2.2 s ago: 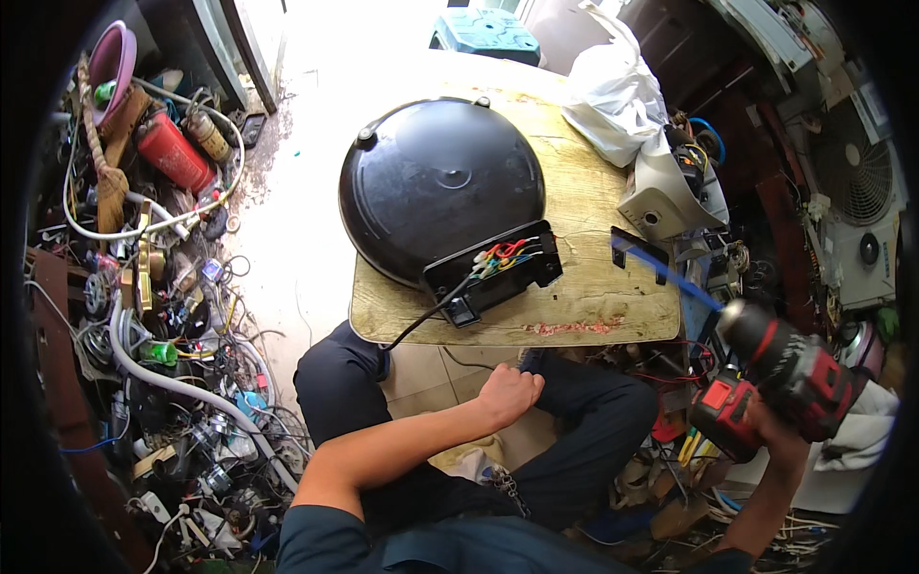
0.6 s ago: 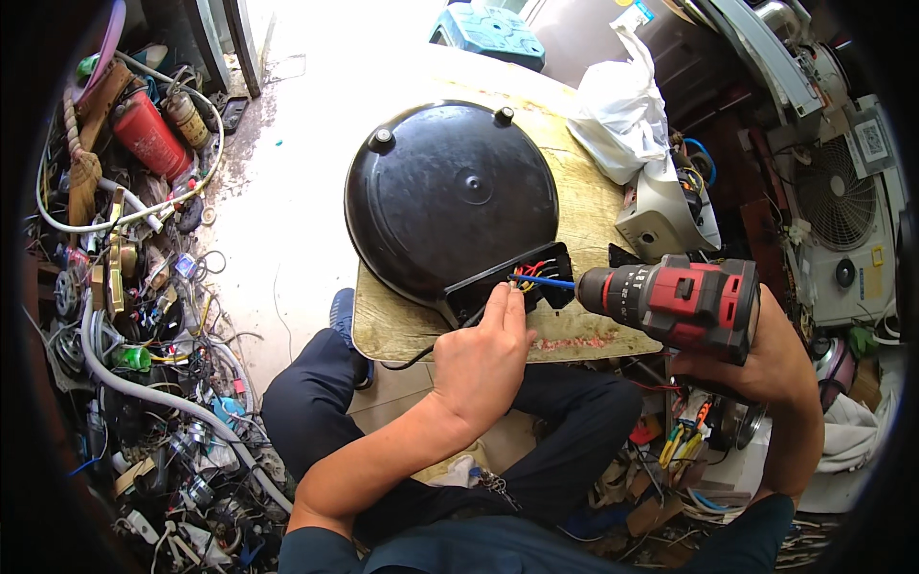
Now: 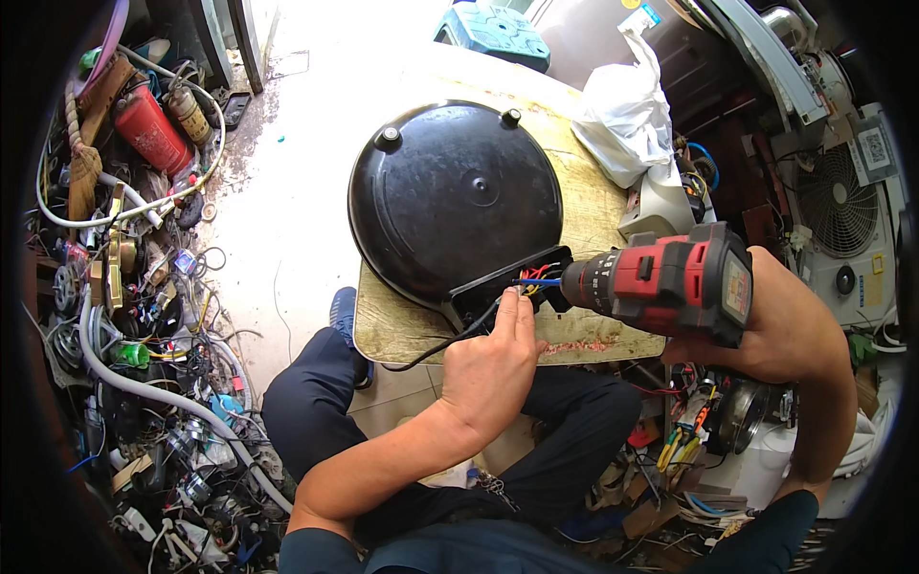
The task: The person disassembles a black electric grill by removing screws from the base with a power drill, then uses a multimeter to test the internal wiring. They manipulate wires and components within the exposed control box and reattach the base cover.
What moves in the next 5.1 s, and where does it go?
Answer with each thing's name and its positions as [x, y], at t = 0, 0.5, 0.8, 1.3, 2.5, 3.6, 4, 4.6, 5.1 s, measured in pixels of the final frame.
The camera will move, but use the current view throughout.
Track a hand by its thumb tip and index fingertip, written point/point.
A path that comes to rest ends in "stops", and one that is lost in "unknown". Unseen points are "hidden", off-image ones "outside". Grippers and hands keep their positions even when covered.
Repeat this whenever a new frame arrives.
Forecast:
red and black cordless drill: [663, 283] [670, 267] [671, 266] [678, 268] [654, 289] [749, 387] [781, 405] [731, 344] [729, 340]
left hand: [538, 346]/[518, 299] [539, 347]/[521, 299] [539, 345]/[519, 299] [538, 346]/[518, 300] [532, 344]/[510, 297] [589, 318]/[579, 311] [609, 311]/[604, 305] [603, 310]/[605, 287] [603, 309]/[599, 284]
right hand: [671, 362]/[671, 311] [671, 344]/[660, 284] [677, 337]/[665, 278] [683, 338]/[673, 273] [673, 336]/[670, 299] [749, 422]/[758, 396] [754, 415]/[765, 404] [718, 328]/[719, 333] [720, 318]/[713, 328]

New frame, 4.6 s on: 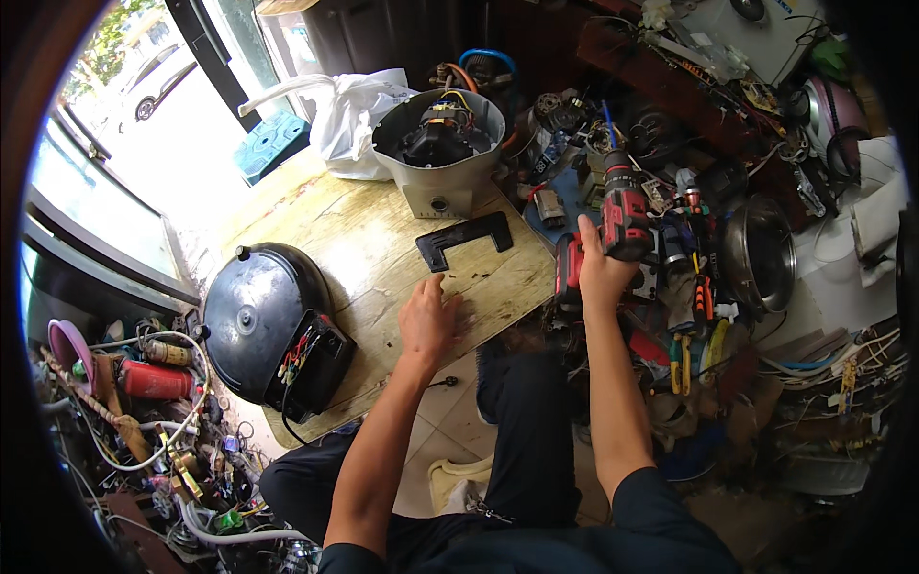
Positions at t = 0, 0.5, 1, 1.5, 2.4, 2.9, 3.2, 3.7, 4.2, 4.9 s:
red and black cordless drill: [622, 218] [636, 206] [624, 199] stops
left hand: [455, 298]/[440, 277] [457, 296]/[438, 278] [484, 285]/[470, 279] [484, 279]/[478, 272] [207, 349]/[201, 342] [212, 341]/[213, 331] [204, 333]/[206, 327] stops
right hand: [584, 217]/[602, 216] [601, 195]/[610, 209] [583, 232]/[622, 219] [530, 231]/[528, 229] [293, 265]/[299, 255] [484, 301]/[492, 298] [647, 368]/[650, 366] [704, 331]/[707, 326] [684, 336]/[685, 334] [677, 275]/[681, 269]

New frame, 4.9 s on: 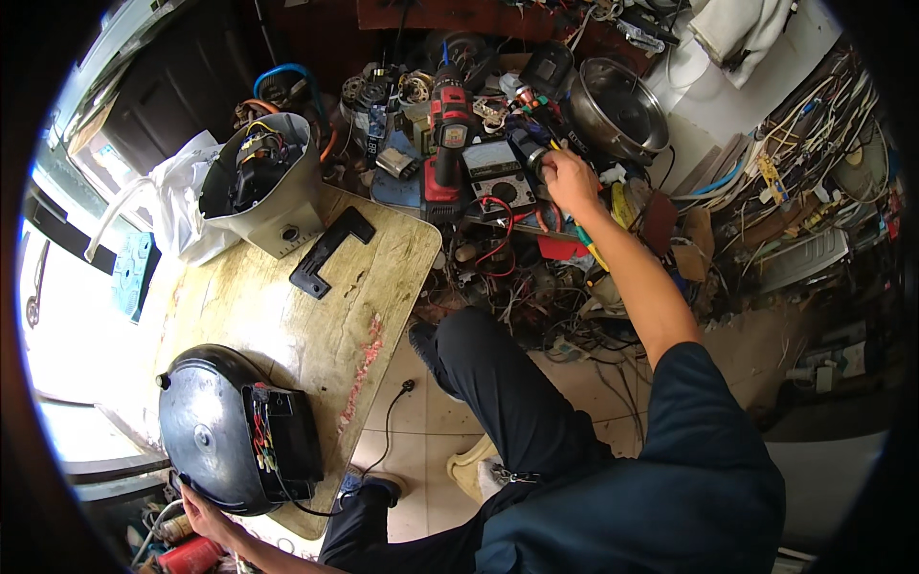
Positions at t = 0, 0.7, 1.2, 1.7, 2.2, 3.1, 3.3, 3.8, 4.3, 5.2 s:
analog multimeter with red leads: [498, 175] [498, 175] [498, 175] [498, 175] [498, 175] [498, 175] [498, 175] [495, 170] [537, 170] [491, 164]
dark blue flashlight: [527, 145] [530, 143] [549, 89] [518, 101] stops
dirty gray rag: [560, 183] [560, 183] [560, 183] [560, 183] [560, 183] [614, 186] [623, 191] stops
right hand: [547, 167]/[548, 161] [529, 160]/[545, 143] [544, 99]/[563, 83] [555, 213]/[556, 201] [572, 199]/[575, 198] [620, 196]/[618, 191] [579, 207]/[582, 201] [483, 230]/[512, 168] [521, 181]/[547, 138] [475, 213]/[518, 165]

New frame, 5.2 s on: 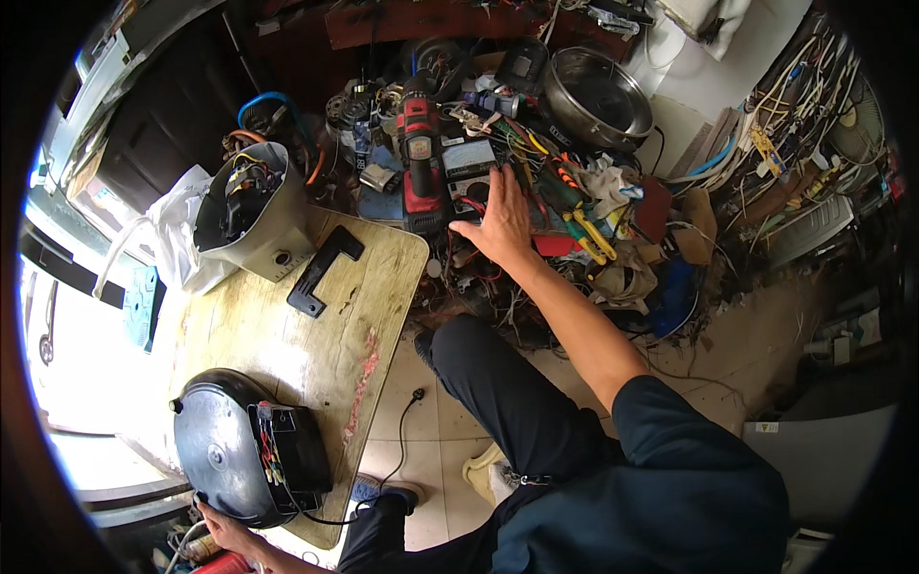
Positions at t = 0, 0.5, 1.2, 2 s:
left hand: [198, 503]/[204, 505] [253, 571]/[242, 566] [356, 527]/[340, 515] [360, 518]/[349, 504]
right hand: [461, 221]/[498, 168] [506, 234]/[512, 203] [518, 229]/[516, 222] [545, 196]/[549, 188]

